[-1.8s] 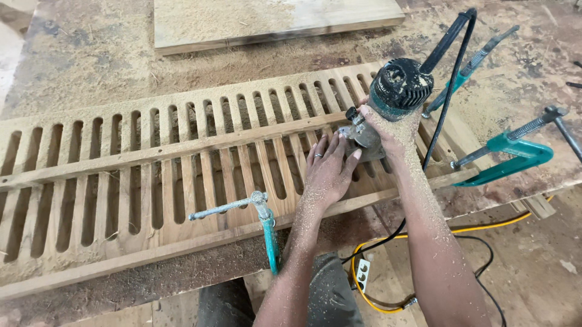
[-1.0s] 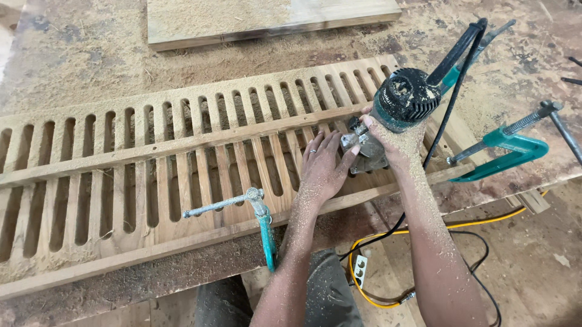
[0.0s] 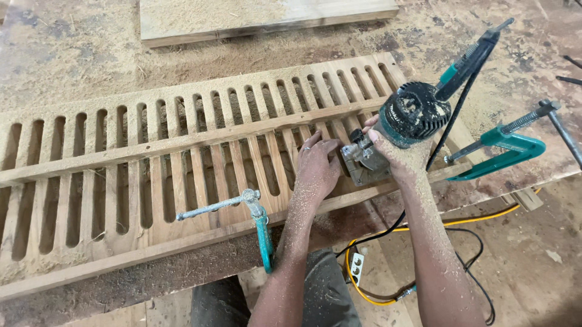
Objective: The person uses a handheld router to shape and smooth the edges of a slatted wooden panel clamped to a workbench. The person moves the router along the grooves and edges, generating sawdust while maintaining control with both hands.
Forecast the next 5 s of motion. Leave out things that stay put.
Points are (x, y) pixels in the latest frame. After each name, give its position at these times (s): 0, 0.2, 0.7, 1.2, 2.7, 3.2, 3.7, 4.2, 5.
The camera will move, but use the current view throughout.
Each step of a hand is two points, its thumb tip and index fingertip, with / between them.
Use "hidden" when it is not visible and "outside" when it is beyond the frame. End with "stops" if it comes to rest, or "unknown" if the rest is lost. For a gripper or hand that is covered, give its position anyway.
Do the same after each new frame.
teal and black corded trim router: (397, 130) (401, 133) (392, 115) (386, 112) (395, 127) (399, 135) (401, 133) (391, 116) (398, 133)
left hand: (333, 160)/(342, 147) (333, 159)/(345, 152) (361, 197)/(375, 191) (398, 199)/(384, 188) (369, 211)/(343, 144) (368, 208)/(346, 149) (373, 210)/(348, 149) (379, 191)/(375, 189) (343, 155)/(344, 142)
right hand: (366, 132)/(368, 125) (368, 135)/(372, 127) (359, 114)/(372, 100) (357, 112)/(368, 100) (366, 127)/(374, 118) (368, 138)/(375, 127) (366, 135)/(378, 122) (363, 117)/(372, 108) (367, 132)/(372, 124)

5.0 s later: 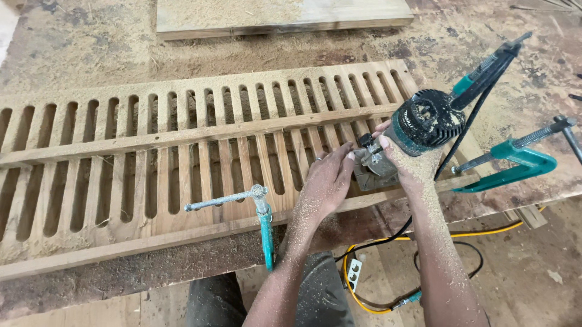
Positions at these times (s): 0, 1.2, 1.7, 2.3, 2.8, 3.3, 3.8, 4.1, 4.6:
teal and black corded trim router: (406, 138) (411, 143) (407, 144) (406, 139) (400, 126) (391, 116) (389, 109) (386, 107) (387, 103)
left hand: (350, 157)/(351, 144) (352, 161)/(356, 154) (348, 161)/(352, 155) (349, 170)/(346, 155) (349, 179)/(343, 152) (351, 181)/(340, 148) stops
right hand: (375, 136)/(381, 128) (377, 144)/(385, 135) (376, 143)/(381, 136) (371, 138)/(382, 129) (371, 125)/(382, 118) (366, 116)/(384, 100) (364, 107)/(379, 93) (363, 102)/(369, 95) (367, 101)/(393, 81)

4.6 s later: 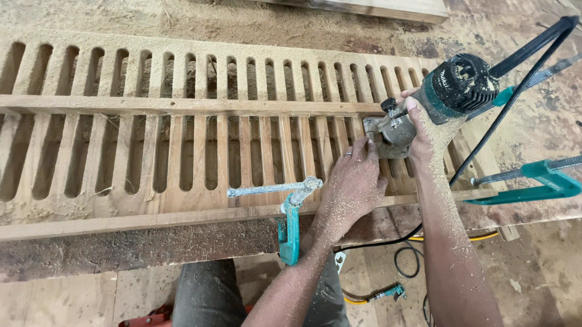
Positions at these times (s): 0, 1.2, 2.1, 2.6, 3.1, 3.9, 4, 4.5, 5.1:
teal and black corded trim router: (432, 104) (431, 99) (435, 106) (444, 134) (453, 140) (439, 131) (439, 128) (434, 124) (442, 133)
left hand: (381, 181)/(371, 144) (375, 173)/(372, 138) (380, 168)/(379, 138) (373, 168)/(378, 140) (388, 175)/(397, 162) (378, 193)/(362, 183) (402, 197)/(388, 185) (434, 213)/(404, 195) (374, 175)/(373, 164)
right hand: (405, 98)/(440, 81) (403, 92)/(449, 77) (400, 99)/(443, 81) (406, 127)/(429, 110) (413, 135)/(425, 124) (405, 126)/(426, 110) (404, 126)/(428, 109) (398, 120)/(419, 105) (409, 133)/(423, 120)

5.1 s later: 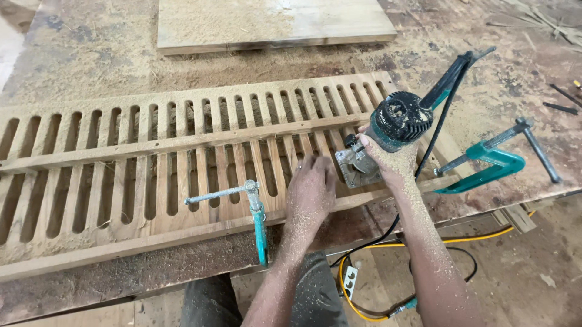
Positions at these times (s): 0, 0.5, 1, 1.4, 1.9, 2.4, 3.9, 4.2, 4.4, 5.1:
teal and black corded trim router: (385, 134) (392, 145) (388, 146) (381, 130) (371, 110) (373, 109) (365, 104) (361, 99) (367, 98) (386, 106)
left hand: (331, 179)/(330, 170) (347, 177)/(345, 161) (342, 179)/(334, 157) (345, 183)/(333, 153) (338, 166)/(327, 137) (344, 164)/(334, 136) (362, 163)/(345, 152) (361, 154)/(343, 154) (365, 154)/(349, 154) (377, 158)/(359, 150)
right hand: (357, 138)/(367, 126) (362, 148)/(365, 141) (355, 151)/(378, 134) (349, 130)/(363, 117) (344, 111)/(371, 93) (343, 108)/(377, 85) (341, 100)/(346, 105) (332, 93)/(341, 100) (337, 98)/(346, 102) (361, 100)/(366, 92)

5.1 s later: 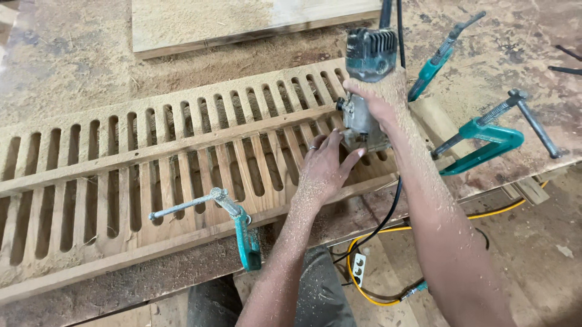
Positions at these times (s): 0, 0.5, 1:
teal and black corded trim router: (369, 88) (381, 101) (383, 106)
left hand: (361, 147)/(345, 138) (360, 165)/(342, 140) (355, 167)/(340, 140)
right hand: (343, 85)/(350, 75) (348, 107)/(380, 76) (353, 107)/(365, 95)

